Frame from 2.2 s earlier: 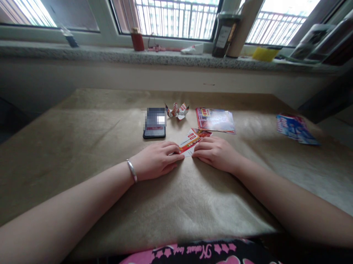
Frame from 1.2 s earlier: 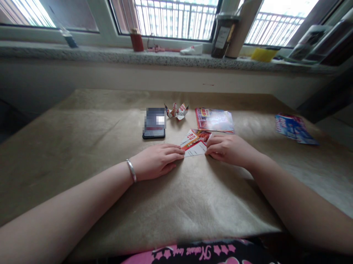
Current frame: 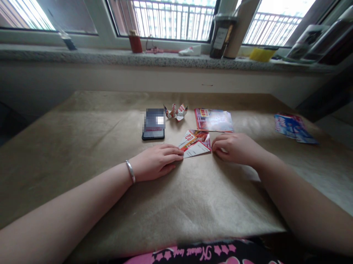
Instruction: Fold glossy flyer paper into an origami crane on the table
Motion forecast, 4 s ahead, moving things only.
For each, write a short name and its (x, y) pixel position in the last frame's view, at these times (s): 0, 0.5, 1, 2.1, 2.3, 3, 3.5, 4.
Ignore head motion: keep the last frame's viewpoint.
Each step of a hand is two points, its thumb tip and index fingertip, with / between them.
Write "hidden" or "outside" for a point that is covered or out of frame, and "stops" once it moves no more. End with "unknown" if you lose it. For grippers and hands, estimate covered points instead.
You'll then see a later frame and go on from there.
folded red-edged glossy flyer sheet: (195, 144) (187, 150) (186, 152) (187, 159) (187, 159) (184, 158) (184, 156) (184, 144)
left hand: (175, 164)/(185, 161) (180, 172)/(189, 154) (185, 181)/(187, 149) (181, 174)/(189, 156) (180, 170)/(185, 159) (171, 165)/(178, 154) (162, 158)/(165, 158) (165, 152)/(167, 152)
right hand: (218, 149)/(215, 153) (200, 151)/(195, 142) (195, 154)/(189, 141) (198, 161)/(188, 151) (199, 161)/(188, 149) (203, 156)/(190, 156) (204, 162)/(194, 158) (203, 152)/(203, 155)

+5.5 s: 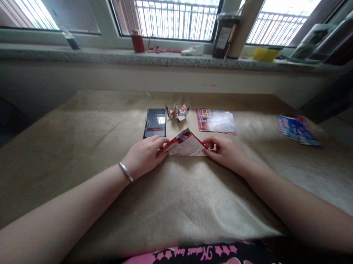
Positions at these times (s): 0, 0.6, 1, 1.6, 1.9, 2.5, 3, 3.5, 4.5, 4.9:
left hand: (167, 152)/(168, 144) (173, 165)/(181, 160) (176, 166)/(177, 163) (180, 170)/(175, 166) (181, 166)/(176, 167) (177, 154)/(171, 161) (175, 155)/(169, 157) (175, 154)/(168, 156) (177, 159)/(175, 155) (178, 159)/(177, 156)
right hand: (205, 150)/(202, 148) (202, 163)/(198, 161) (198, 164)/(196, 165) (197, 159)/(194, 162) (196, 158)/(194, 160) (198, 158)/(193, 155) (196, 159)/(190, 158) (195, 158)/(189, 157) stops

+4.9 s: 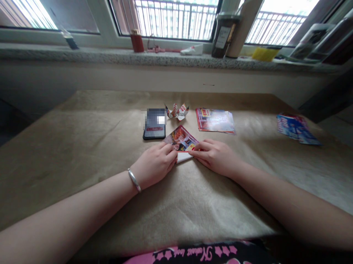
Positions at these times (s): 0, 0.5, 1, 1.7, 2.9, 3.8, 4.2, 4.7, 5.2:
left hand: (178, 159)/(178, 156) (181, 165)/(183, 157) (181, 169)/(190, 156) (182, 171)/(188, 157) (181, 170)/(187, 158) (181, 173)/(190, 162) stops
right hand: (195, 157)/(188, 154) (199, 155)/(196, 156) (205, 153)/(202, 155) (210, 152)/(206, 155) (197, 159)/(190, 158) (198, 161)/(190, 161) (198, 160)/(192, 161) (204, 157)/(198, 159) (209, 154)/(203, 157)

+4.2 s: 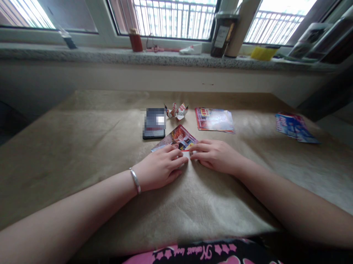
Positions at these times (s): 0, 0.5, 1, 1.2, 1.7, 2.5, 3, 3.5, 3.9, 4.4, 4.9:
right hand: (198, 159)/(192, 160) (203, 156)/(197, 158) (208, 153)/(202, 156) (211, 151)/(204, 155) (214, 149)/(208, 155) (213, 145)/(211, 146) (208, 148)/(205, 142) (212, 148)/(206, 142) (209, 144)/(205, 140) (199, 157)/(188, 161) (198, 158)/(190, 161)

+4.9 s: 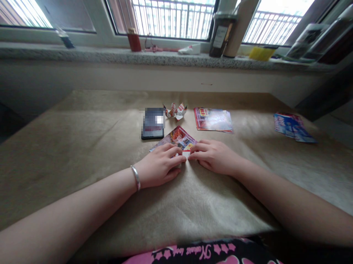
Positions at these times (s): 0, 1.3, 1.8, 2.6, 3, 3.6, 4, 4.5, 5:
folded red-edged glossy flyer sheet: (180, 143) (181, 146) (181, 145) (182, 145) (183, 145) (184, 144) (195, 150) (196, 153) (194, 153)
left hand: (180, 169)/(186, 162) (170, 169)/(171, 172) (168, 168)/(174, 172) (168, 168)/(169, 173) (173, 165)/(178, 160) (173, 166)/(182, 157) (176, 166)/(186, 164) (175, 164)/(183, 164) (173, 161)/(182, 162)
right hand: (197, 158)/(189, 160) (201, 159)/(192, 161) (199, 162)/(188, 163) (206, 157)/(195, 160) (212, 153)/(205, 158) (218, 146)/(213, 151) (211, 143)/(201, 136) (208, 143)/(204, 139) (208, 143)/(200, 138)

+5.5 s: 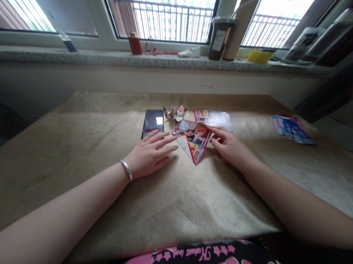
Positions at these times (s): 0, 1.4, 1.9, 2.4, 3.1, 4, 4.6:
folded red-edged glossy flyer sheet: (192, 140) (194, 151) (194, 150) (194, 149) (194, 146) (191, 148) (190, 148)
left hand: (168, 158)/(178, 149) (172, 168)/(183, 157) (173, 167)/(183, 161) (173, 168)/(183, 160) (176, 170)/(187, 159) (176, 168)/(186, 161) (175, 166)/(185, 161)
right hand: (211, 139)/(203, 128) (209, 162)/(210, 165) (202, 151)/(203, 153) (201, 149)/(202, 150) (203, 145)/(201, 144) (191, 152)/(193, 152) (190, 152)/(193, 152)

